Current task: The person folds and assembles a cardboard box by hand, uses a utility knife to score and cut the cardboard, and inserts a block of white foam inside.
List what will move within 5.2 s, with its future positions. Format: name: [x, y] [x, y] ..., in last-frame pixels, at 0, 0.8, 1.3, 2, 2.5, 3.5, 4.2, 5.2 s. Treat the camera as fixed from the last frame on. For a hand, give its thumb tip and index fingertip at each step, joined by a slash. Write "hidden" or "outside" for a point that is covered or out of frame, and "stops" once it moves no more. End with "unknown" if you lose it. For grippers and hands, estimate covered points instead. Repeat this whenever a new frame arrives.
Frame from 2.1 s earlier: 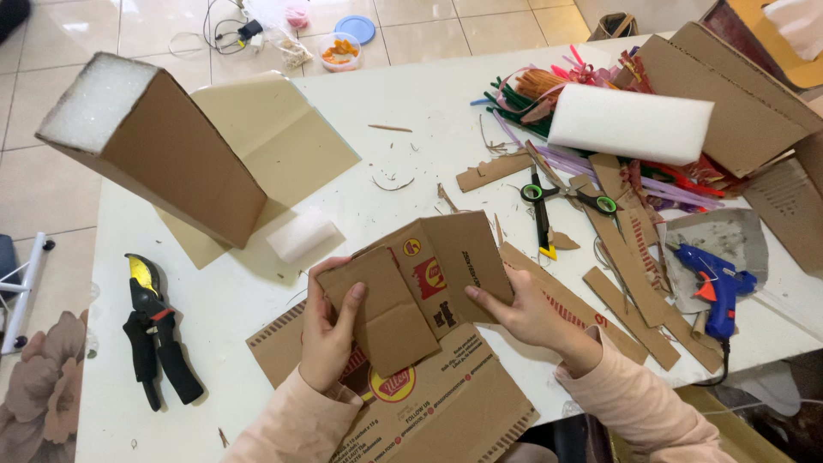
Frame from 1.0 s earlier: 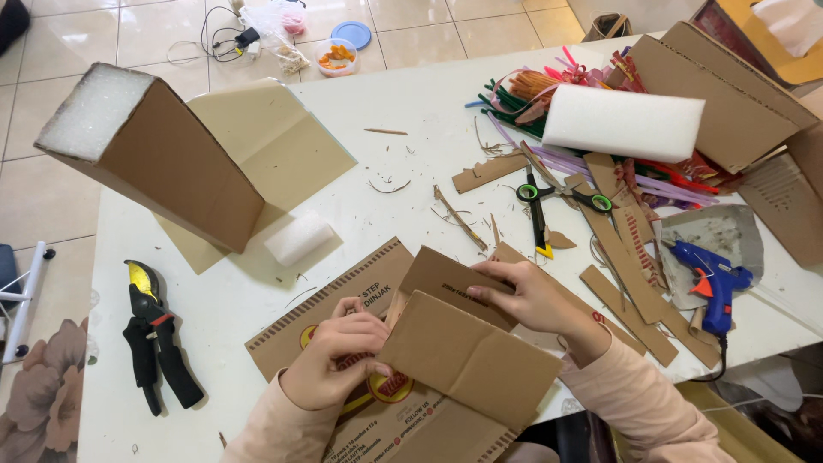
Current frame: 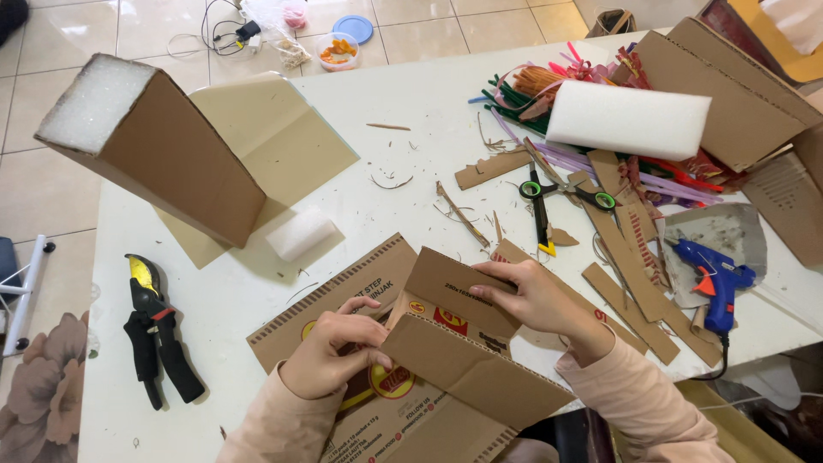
folded cardboard piece with flaps: [460, 334] [462, 333] [456, 329] [464, 339] [454, 324] [426, 272] [440, 275] [451, 239]
left hand: [392, 352]/[386, 365] [404, 361]/[402, 365] [393, 335]/[391, 361] [413, 372]/[421, 376] [392, 337]/[408, 327] [372, 298]/[388, 276] [401, 337]/[356, 265] [401, 312]/[389, 306]
right hand: [474, 291]/[469, 276] [476, 290]/[472, 276] [478, 286]/[475, 273] [479, 284]/[476, 279] [479, 274]/[478, 269] [487, 271]/[492, 257] [510, 244]/[504, 231] [446, 284]/[428, 267]

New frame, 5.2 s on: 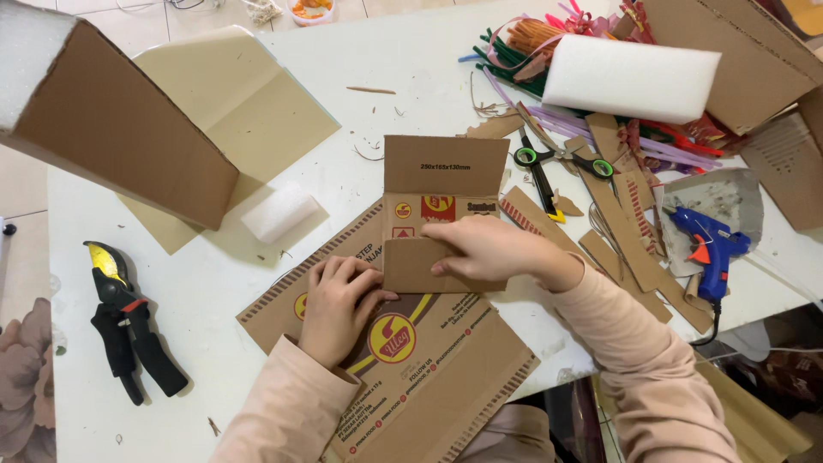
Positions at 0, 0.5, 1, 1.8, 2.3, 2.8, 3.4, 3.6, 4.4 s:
folded cardboard piece with flaps: [444, 213] [443, 211] [443, 211] [446, 210] [407, 226] [425, 227] [405, 254] [421, 243] [392, 269]
left hand: [392, 292]/[379, 287] [386, 294]/[377, 292] [387, 290]/[370, 258] [384, 286]/[386, 247] [412, 302]/[359, 223] [391, 282]/[371, 241] [379, 277]/[356, 234] [385, 286]/[365, 243] [359, 274]/[341, 268]
right hand: [439, 262]/[420, 244] [398, 266]/[430, 239] [399, 265]/[429, 235] [402, 265]/[426, 224] [403, 297]/[426, 294] [494, 197]/[504, 147] [477, 229]/[445, 242] [492, 210]/[498, 176] [456, 268]/[446, 259]

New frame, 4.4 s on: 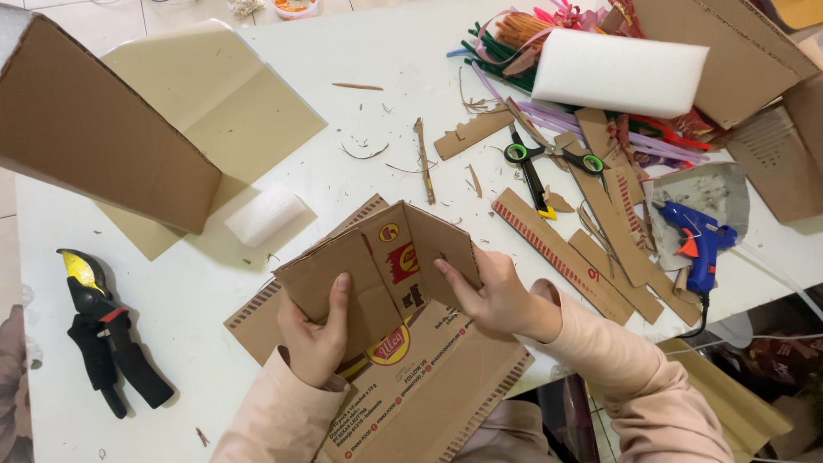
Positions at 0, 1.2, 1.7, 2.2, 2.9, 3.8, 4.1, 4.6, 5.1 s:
folded cardboard piece with flaps: [383, 270] [388, 307] [389, 309] [382, 297] [371, 221] [176, 229] [224, 204] [264, 196] [377, 229]
small white foam block: [265, 216] [265, 216] [265, 216] [265, 216] hidden hidden hidden [379, 258] [556, 323]
left hand: [349, 277]/[330, 270] [379, 283]/[366, 267] [384, 290]/[368, 264] [369, 277]/[350, 259] [337, 306]/[319, 253] [180, 332]/[128, 335] [207, 298]/[154, 308] [253, 306]/[195, 302] [366, 317]/[301, 334]
right hand: [448, 268]/[438, 259] [410, 305]/[412, 241] [407, 309]/[412, 246] [396, 316]/[427, 226] [467, 251]/[476, 201] [462, 209]/[462, 195] [337, 214]/[335, 181] [388, 279]/[386, 248] [551, 353]/[558, 282]

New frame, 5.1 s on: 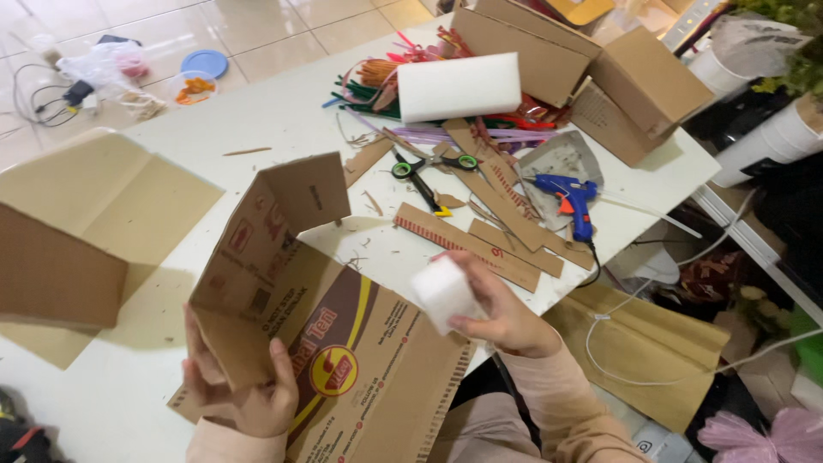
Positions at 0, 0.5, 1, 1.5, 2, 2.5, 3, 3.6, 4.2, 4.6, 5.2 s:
folded cardboard piece with flaps: [255, 257] [261, 249] [255, 257] [240, 262] [249, 252] [250, 246] [256, 247] [282, 276] [292, 285] [298, 289] [301, 289]
small white foam block: [446, 295] [587, 266] [585, 269] [410, 266] [274, 316] [264, 321] [268, 323] [286, 346] [285, 349] stops
left hand: [272, 341]/[193, 365] [285, 341]/[195, 337] [281, 340]/[199, 346] [284, 378]/[179, 347] [284, 382]/[179, 318] [305, 370]/[219, 314] [304, 380]/[225, 301] [318, 413]/[238, 314] [309, 406]/[240, 319] [318, 408]/[249, 315] [321, 406]/[254, 317]
right hand: [449, 321]/[440, 260] [595, 272]/[584, 212] [593, 263]/[579, 214] [433, 291]/[409, 199] [317, 323]/[313, 283] [328, 341]/[318, 287] [322, 358]/[314, 293] [337, 391]/[326, 316] [344, 387]/[322, 319] [348, 392]/[323, 323] [344, 389]/[325, 330]

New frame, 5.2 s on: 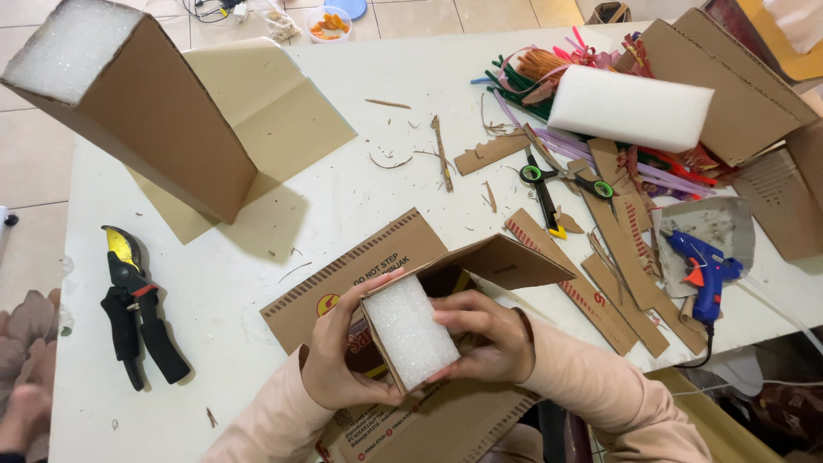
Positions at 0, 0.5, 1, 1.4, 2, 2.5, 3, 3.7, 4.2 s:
folded cardboard piece with flaps: [437, 270] [436, 267] [434, 262] [436, 259] [435, 259] [431, 248] [448, 262] [446, 250] [407, 246]
small white foam block: [410, 331] [415, 329] [447, 316] [430, 337] [434, 345] stops
left hand: [419, 391]/[386, 280] [423, 385]/[389, 278] [408, 393]/[358, 279] [419, 395]/[374, 272] [416, 412]/[395, 339] [408, 406]/[388, 339] [418, 415]/[404, 343] [397, 348]/[400, 327] [354, 320]/[332, 278]
right hand: [438, 382]/[440, 318] [444, 374]/[444, 322] [494, 336]/[478, 307] [412, 311]/[409, 286] [393, 304]/[401, 300] [421, 286]/[418, 286] [405, 311]/[415, 301] [421, 294]/[424, 281] [585, 154]/[579, 132]

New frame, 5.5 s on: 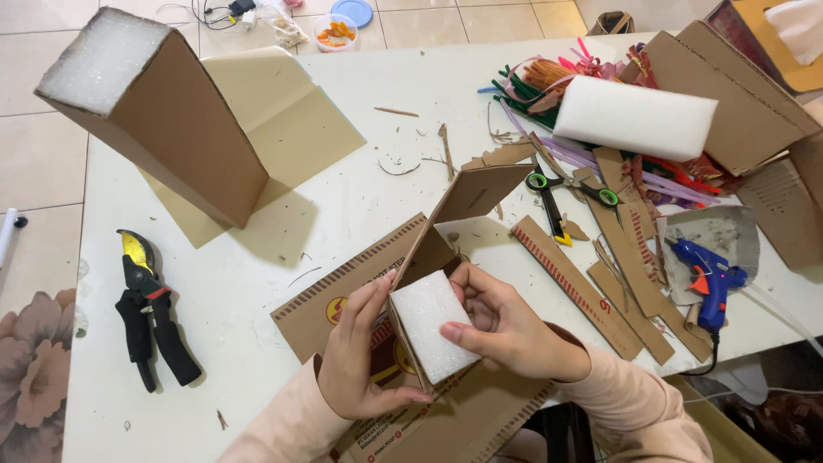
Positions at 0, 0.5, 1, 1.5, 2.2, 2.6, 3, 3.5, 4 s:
folded cardboard piece with flaps: [431, 251] [435, 266] [446, 271] [452, 271] [451, 265] [449, 273] [445, 297] [471, 403] [436, 402]
small white foam block: [435, 325] [427, 328] [426, 333] [426, 333] [428, 327] [426, 334] [379, 298] [461, 329] [482, 322]
left hand: [430, 402]/[384, 281] [436, 397]/[384, 283] [440, 388]/[400, 284] [441, 388]/[403, 283] [444, 389]/[372, 279] [433, 383]/[398, 286] [371, 325]/[354, 268] [445, 325]/[427, 320] [448, 300]/[436, 304]
right hand: [444, 327]/[457, 308] [437, 334]/[448, 313] [436, 338]/[444, 317] [434, 335]/[446, 317] [430, 329]/[450, 314] [424, 333]/[467, 328] [527, 360]/[522, 345] [514, 353]/[500, 296] [475, 340]/[471, 297]

